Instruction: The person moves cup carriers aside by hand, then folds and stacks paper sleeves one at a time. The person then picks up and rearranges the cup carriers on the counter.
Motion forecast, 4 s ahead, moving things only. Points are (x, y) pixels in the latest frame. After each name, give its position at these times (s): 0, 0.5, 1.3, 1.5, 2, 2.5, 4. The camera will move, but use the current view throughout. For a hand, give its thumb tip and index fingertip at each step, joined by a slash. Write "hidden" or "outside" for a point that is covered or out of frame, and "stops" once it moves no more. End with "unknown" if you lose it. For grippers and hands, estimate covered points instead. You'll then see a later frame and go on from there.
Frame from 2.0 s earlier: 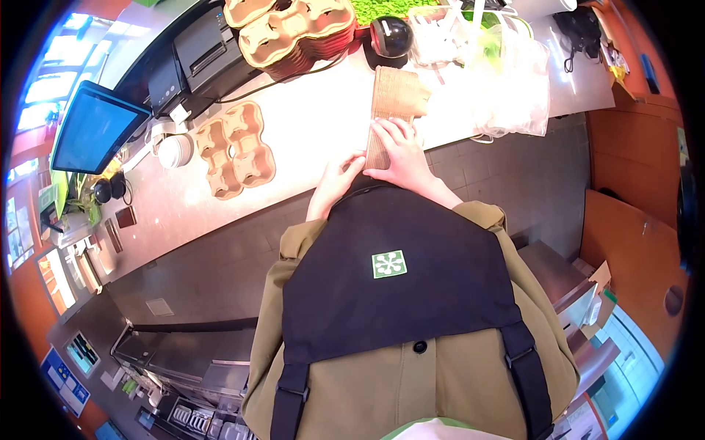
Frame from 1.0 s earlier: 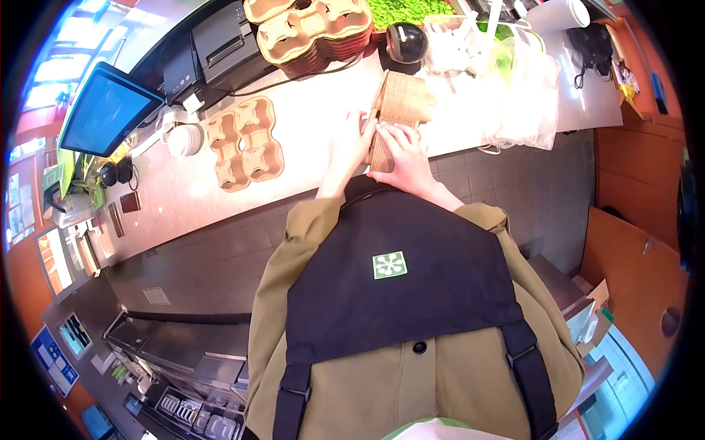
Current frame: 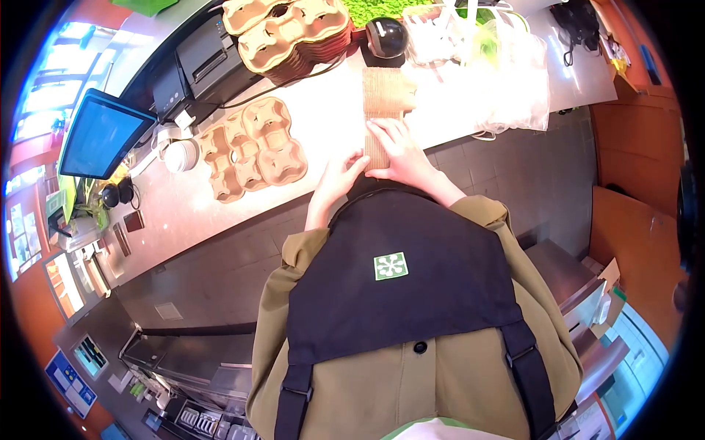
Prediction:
left hand: (366, 157)/(369, 154) (363, 158)/(363, 159) (351, 166)/(349, 158) (344, 166)/(342, 161) (358, 170)/(344, 152) (356, 168)/(346, 150) (354, 172)/(351, 167)
right hand: (371, 174)/(370, 124) (372, 172)/(368, 126) (367, 171)/(361, 128) (367, 172)/(360, 127) (367, 171)/(360, 128) (365, 170)/(361, 123) (359, 167)/(359, 122)

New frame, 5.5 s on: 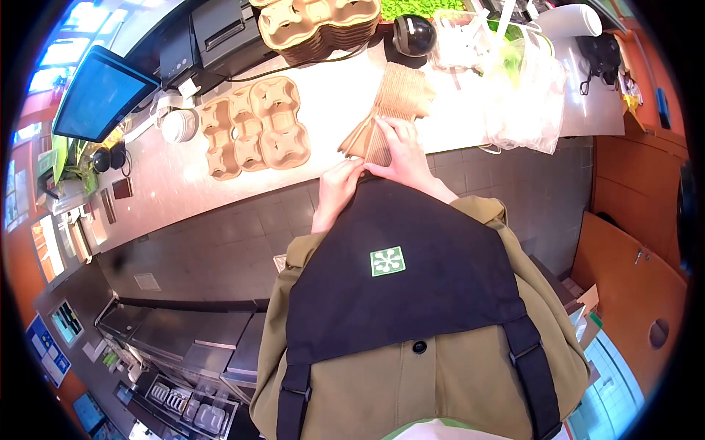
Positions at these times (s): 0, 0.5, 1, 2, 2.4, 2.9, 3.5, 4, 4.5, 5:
brown pulp two-cup carrier: hidden hidden hidden hidden (377, 115) (333, 110) (298, 100) stops
brown pulp two-cup carrier: hidden hidden hidden hidden hidden hidden hidden hidden (368, 111) (333, 110)
left hand: (358, 166)/(360, 159) (358, 163)/(357, 157) (358, 162)/(356, 156) (363, 123)/(361, 127) (392, 71)/(393, 80) (305, 84)/(310, 92) (356, 71)/(355, 82) (355, 77)/(352, 83) (355, 69)/(348, 62) (332, 68)/(328, 60)
right hand: (368, 165)/(379, 119) (365, 162)/(379, 114) (363, 161)/(379, 111) (396, 143)/(405, 99) (382, 92)/(397, 59) (354, 98)/(358, 59) (361, 87)/(357, 51) (367, 88)/(358, 61) (374, 97)/(363, 57) (379, 97)/(371, 53)

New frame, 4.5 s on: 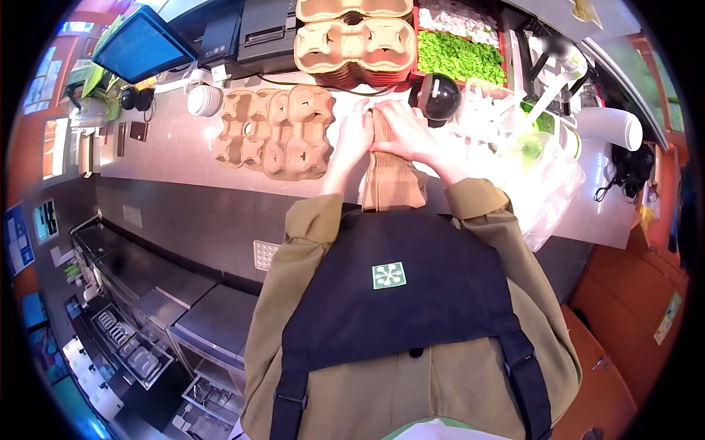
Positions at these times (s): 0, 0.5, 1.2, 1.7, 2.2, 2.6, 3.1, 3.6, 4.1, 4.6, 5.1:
brown pulp two-cup carrier: (306, 132) (306, 132) (306, 132) (306, 132) (306, 132) (306, 132) (306, 132) (306, 132) (306, 132) (281, 141) (302, 150)
brown pulp two-cup carrier: (367, 157) (332, 148) (323, 153) (323, 153) (323, 153) (320, 159) (316, 166) (309, 118) (328, 20) (312, 24) (312, 24)
brown pulp two-cup carrier: hidden hidden hidden (376, 161) (366, 161) (340, 139) (388, 26) (381, 17) (382, 21) (376, 20) (376, 20)
left hand: (368, 114)/(366, 103) (345, 108)/(344, 99) (378, 114)/(372, 118) (374, 120)/(369, 127) (366, 121)/(358, 128) (300, 88)/(313, 90) (335, 154)/(297, 134) (318, 99)/(279, 69) outside (258, 137)/(247, 134) (273, 140)/(260, 138)
right hand: (374, 148)/(378, 106) (379, 150)/(388, 104) (380, 148)/(385, 106) (377, 155)/(386, 109) (384, 150)/(394, 108) (371, 145)/(390, 110) (402, 12)/(396, 14) (397, 19)/outside (358, 3)/outside (298, 141)/(276, 130) (297, 155)/(274, 150)

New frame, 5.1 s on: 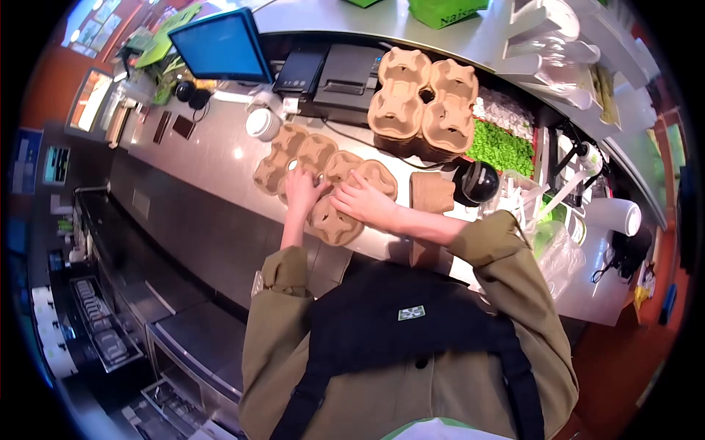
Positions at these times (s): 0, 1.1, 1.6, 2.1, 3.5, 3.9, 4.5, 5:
brown pulp two-cup carrier: (279, 157) (279, 157) (281, 163) (273, 177) (402, 89) stops
brown pulp two-cup carrier: (310, 159) (310, 159) (310, 159) (337, 188) (453, 106) stops
brown pulp two-cup carrier: (326, 189) (429, 114) (422, 118) (422, 118) hidden hidden hidden hidden
brown pulp two-cup carrier: (356, 203) (430, 73) (430, 73) (430, 73) hidden hidden hidden hidden
left hand: (326, 185)/(314, 180) (429, 126)/(451, 92) (306, 130)/(292, 117) (287, 184)/(265, 176) (406, 120)/(396, 101) (412, 179)/(415, 173) (409, 192)/(408, 185) (416, 193)/(419, 180)
right hand: (351, 207)/(334, 196) (508, 114)/(509, 98) (426, 159)/(414, 143) (332, 188)/(325, 176) (449, 93)/(461, 69) (431, 175)/(428, 164) (432, 186)/(428, 181) (432, 183)/(432, 180)

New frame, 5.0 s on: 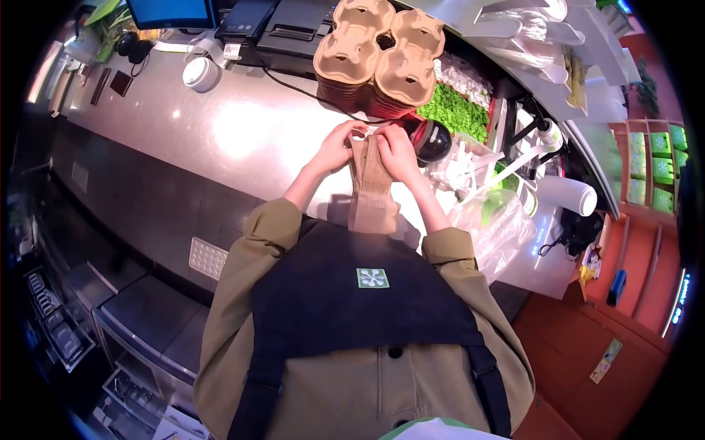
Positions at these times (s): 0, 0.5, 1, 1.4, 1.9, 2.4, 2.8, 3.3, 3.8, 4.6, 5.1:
left hand: (360, 148)/(364, 135) (365, 149)/(364, 139) (362, 145)/(361, 138) (360, 150)/(361, 143) (362, 148)/(359, 139) (363, 150)/(356, 142) (365, 150)/(359, 140) (362, 146)/(357, 141) (361, 147)/(357, 142) (359, 225)/(357, 226) (350, 227)/(347, 225)
right hand: (379, 137)/(379, 135) (378, 139)/(376, 137) (374, 138)/(374, 136) (377, 141)/(378, 138) (380, 139)/(380, 137) (379, 143)/(380, 140) (380, 142)/(380, 139) (378, 141)/(379, 139) (377, 141)/(378, 138) (374, 164)/(384, 140) (357, 233)/(364, 190)

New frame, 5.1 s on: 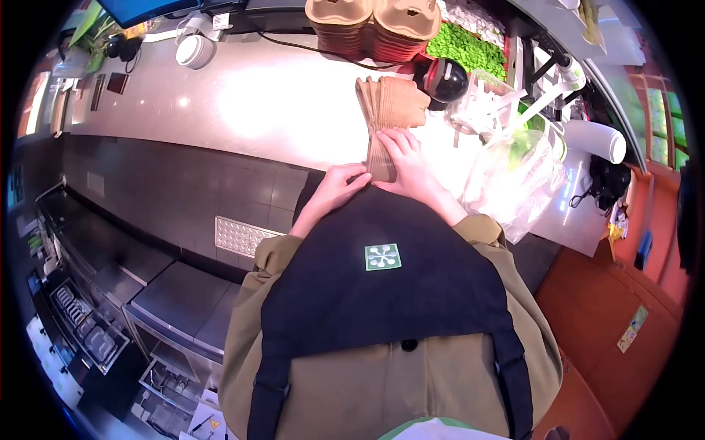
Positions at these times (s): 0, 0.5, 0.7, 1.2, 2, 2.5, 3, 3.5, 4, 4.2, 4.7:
nested stack of brown pulp cup carriers: (389, 128) (382, 114) (383, 113) (389, 116) (389, 117) (392, 119) stops
brown pulp two-cup carrier: hidden (359, 111) (362, 107) (262, 97) (251, 80) stops
brown pulp two-cup carrier: hidden hidden hidden hidden (378, 109) (291, 90) (313, 79) stops
brown pulp two-cup carrier: hidden hidden hidden hidden hidden hidden hidden (370, 110) (338, 96) (304, 91) (302, 90)
left hand: (368, 175)/(366, 175) (342, 145)/(337, 150) (346, 126)/(342, 134) (230, 111)/(226, 112) (346, 136)/(343, 138) (294, 108)/(291, 106) (351, 142)/(348, 140) (357, 121)/(348, 120) (328, 81)/(324, 88) (293, 78)/(285, 79) (358, 141)/(358, 137)
right hand: (376, 182)/(379, 133) (352, 157)/(368, 113) (351, 157)/(369, 112) (349, 160)/(369, 116) (351, 159)/(369, 114) (353, 164)/(373, 120) (354, 161)/(371, 117) (352, 164)/(372, 121) (355, 163)/(376, 122) stops

